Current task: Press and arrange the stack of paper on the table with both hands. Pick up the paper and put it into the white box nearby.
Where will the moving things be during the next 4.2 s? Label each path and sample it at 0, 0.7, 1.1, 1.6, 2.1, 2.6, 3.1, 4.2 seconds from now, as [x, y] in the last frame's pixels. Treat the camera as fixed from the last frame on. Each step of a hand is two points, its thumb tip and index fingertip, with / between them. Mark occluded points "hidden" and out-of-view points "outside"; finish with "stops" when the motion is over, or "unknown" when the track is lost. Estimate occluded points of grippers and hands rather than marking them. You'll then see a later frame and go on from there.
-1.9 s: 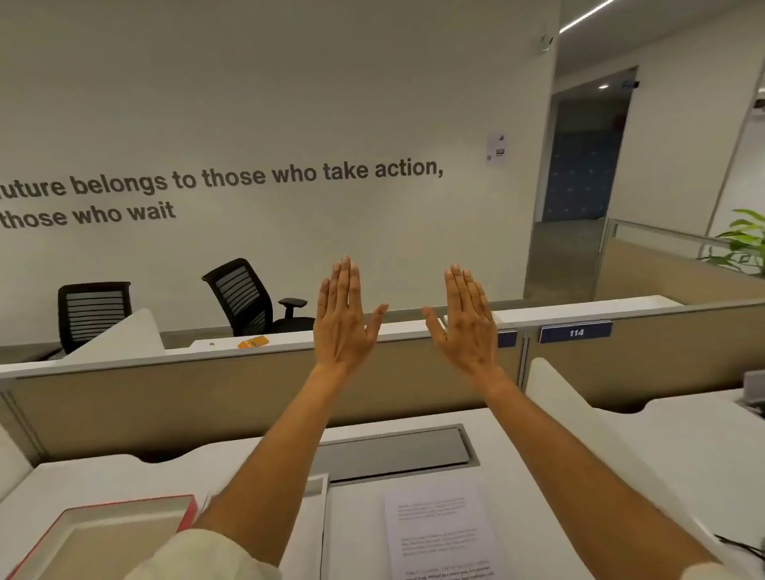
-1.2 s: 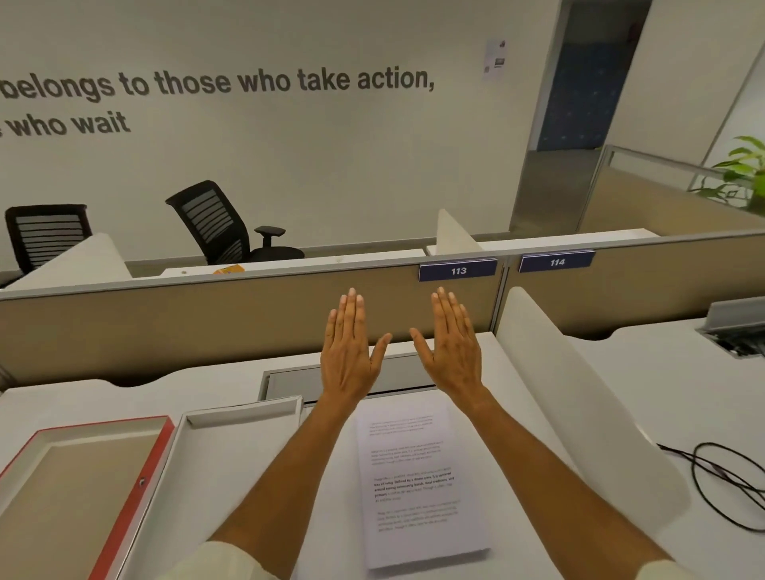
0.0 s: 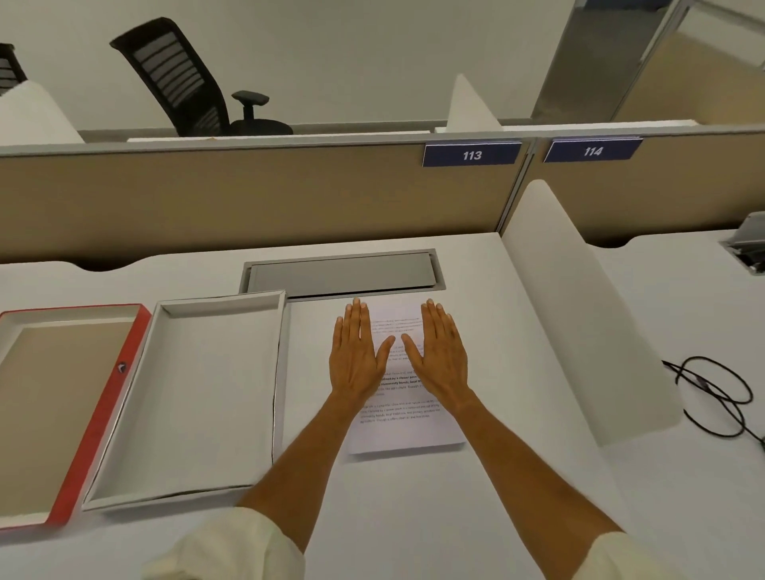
left hand: [391, 338]/[364, 305] [384, 354]/[352, 328] [384, 356]/[348, 333] [389, 368]/[341, 364] [386, 366]/[347, 364] [389, 367]/[347, 357] [389, 366]/[366, 360] [374, 357]/[349, 353]
right hand: [406, 339]/[427, 306] [407, 360]/[433, 331] [404, 358]/[453, 342] [406, 369]/[451, 358] [404, 368]/[445, 353] [403, 368]/[445, 357] [403, 365]/[444, 355] [398, 356]/[428, 349]

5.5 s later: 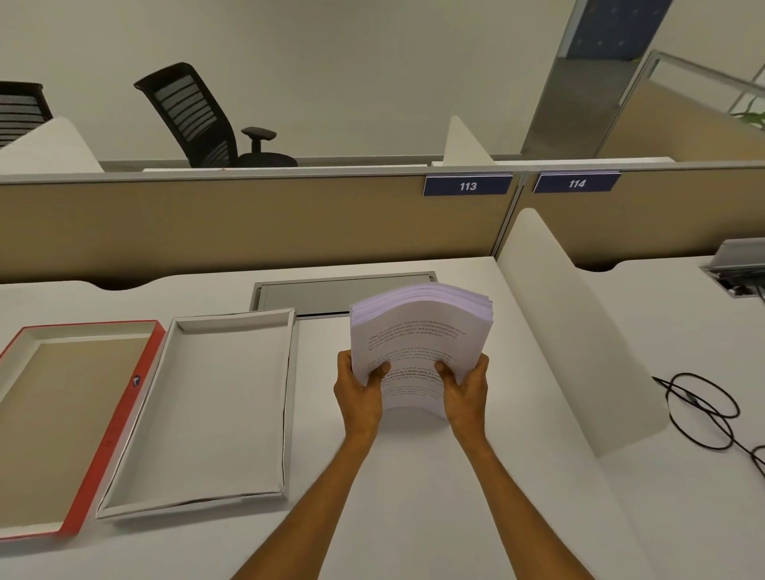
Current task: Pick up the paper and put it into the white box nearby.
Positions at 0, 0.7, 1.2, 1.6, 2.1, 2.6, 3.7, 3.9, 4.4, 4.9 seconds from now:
stack of printed paper: [415, 358] [413, 362] [411, 356] [411, 350] [404, 343] [364, 359] [219, 384] [213, 388] [212, 393] [213, 395]
left hand: [386, 361]/[366, 351] [394, 366]/[356, 336] [396, 366]/[363, 338] [388, 359]/[366, 338] [380, 335]/[352, 320] [339, 344]/[316, 329] [193, 372]/[177, 359] [184, 377]/[173, 364] [184, 383]/[176, 370] [186, 385]/[179, 375]
right hand: [436, 362]/[462, 347] [426, 370]/[464, 339] [418, 366]/[458, 343] [422, 357]/[458, 341] [418, 336]/[457, 329] [378, 345]/[416, 333] [229, 370]/[269, 355] [227, 382]/[259, 363] [245, 385]/[247, 377] [248, 384]/[250, 377]

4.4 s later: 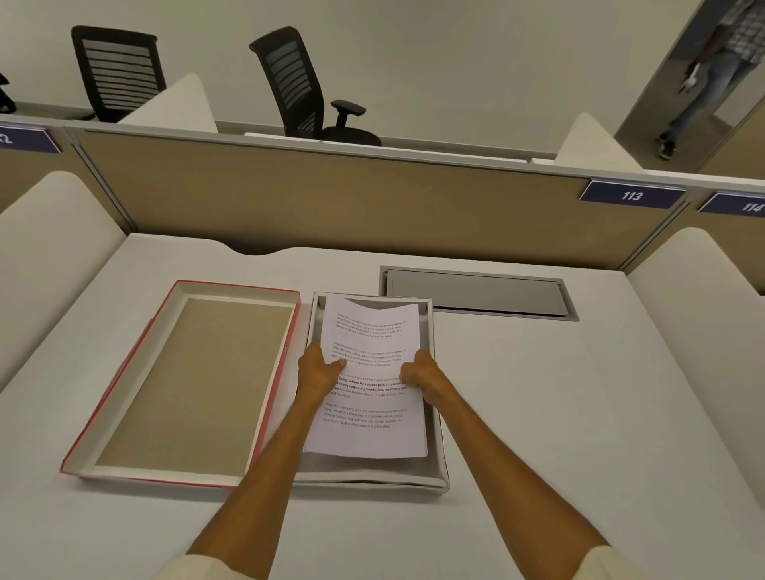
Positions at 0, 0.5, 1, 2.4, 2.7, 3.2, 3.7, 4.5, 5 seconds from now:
left hand: [346, 362]/[333, 347] [345, 364]/[332, 351] [343, 369]/[330, 354] [349, 378]/[322, 357] [363, 374]/[343, 362] [383, 434]/[377, 426] [382, 433]/[370, 425] [383, 435]/[371, 427] [347, 424]/[344, 421]
right hand: [403, 373]/[403, 365] [402, 372]/[405, 366] [404, 378]/[405, 370] [403, 387]/[415, 368] [407, 358]/[411, 338] [381, 323]/[375, 305] [376, 311]/[369, 315] [379, 314]/[368, 316] [376, 314]/[359, 302]

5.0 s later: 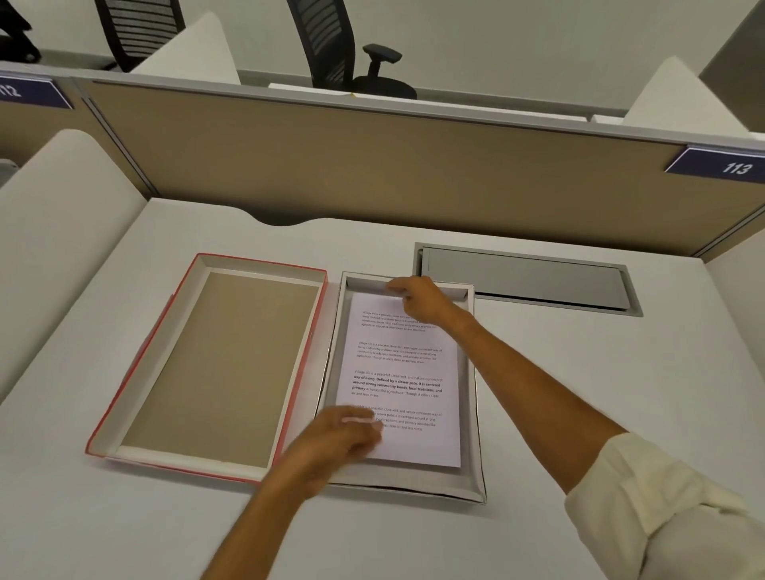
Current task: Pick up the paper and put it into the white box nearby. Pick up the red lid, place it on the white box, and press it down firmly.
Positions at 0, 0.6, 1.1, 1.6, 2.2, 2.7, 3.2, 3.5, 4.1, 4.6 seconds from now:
red box lid: [222, 364] [222, 364] [223, 364] [203, 356] [218, 361] [241, 364] [280, 335] [319, 341] [401, 376] [404, 377]
left hand: [378, 431]/[374, 425] [191, 346]/[177, 315] [143, 375]/[138, 361] [117, 348]/[102, 336] [184, 321]/[134, 295] [239, 325]/[200, 297] [250, 333]/[253, 349] [268, 329]/[295, 349] [334, 351]/[324, 332] [339, 350]/[323, 331]
right hand: [411, 302]/[392, 287] [282, 379]/[303, 345] [278, 413]/[287, 379] [290, 409]/[292, 381] [193, 289]/[204, 299] [236, 302]/[243, 294] [304, 293]/[304, 281] [391, 287]/[377, 288] [488, 348]/[490, 341] [482, 358]/[483, 353]

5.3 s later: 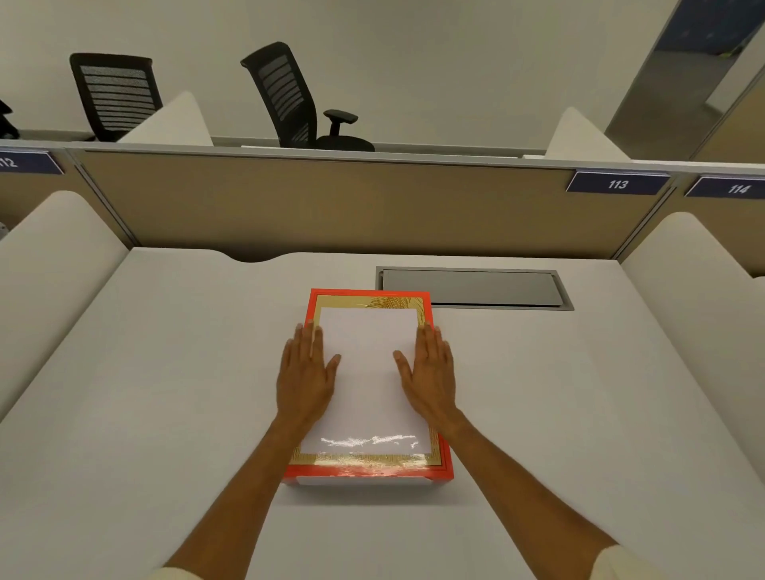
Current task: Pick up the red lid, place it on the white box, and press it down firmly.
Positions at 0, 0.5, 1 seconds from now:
left hand: [340, 357]/[319, 328] [351, 368]/[334, 338] [352, 370]/[334, 342]
right hand: [398, 354]/[421, 327] [385, 372]/[409, 341] [385, 374]/[408, 342]

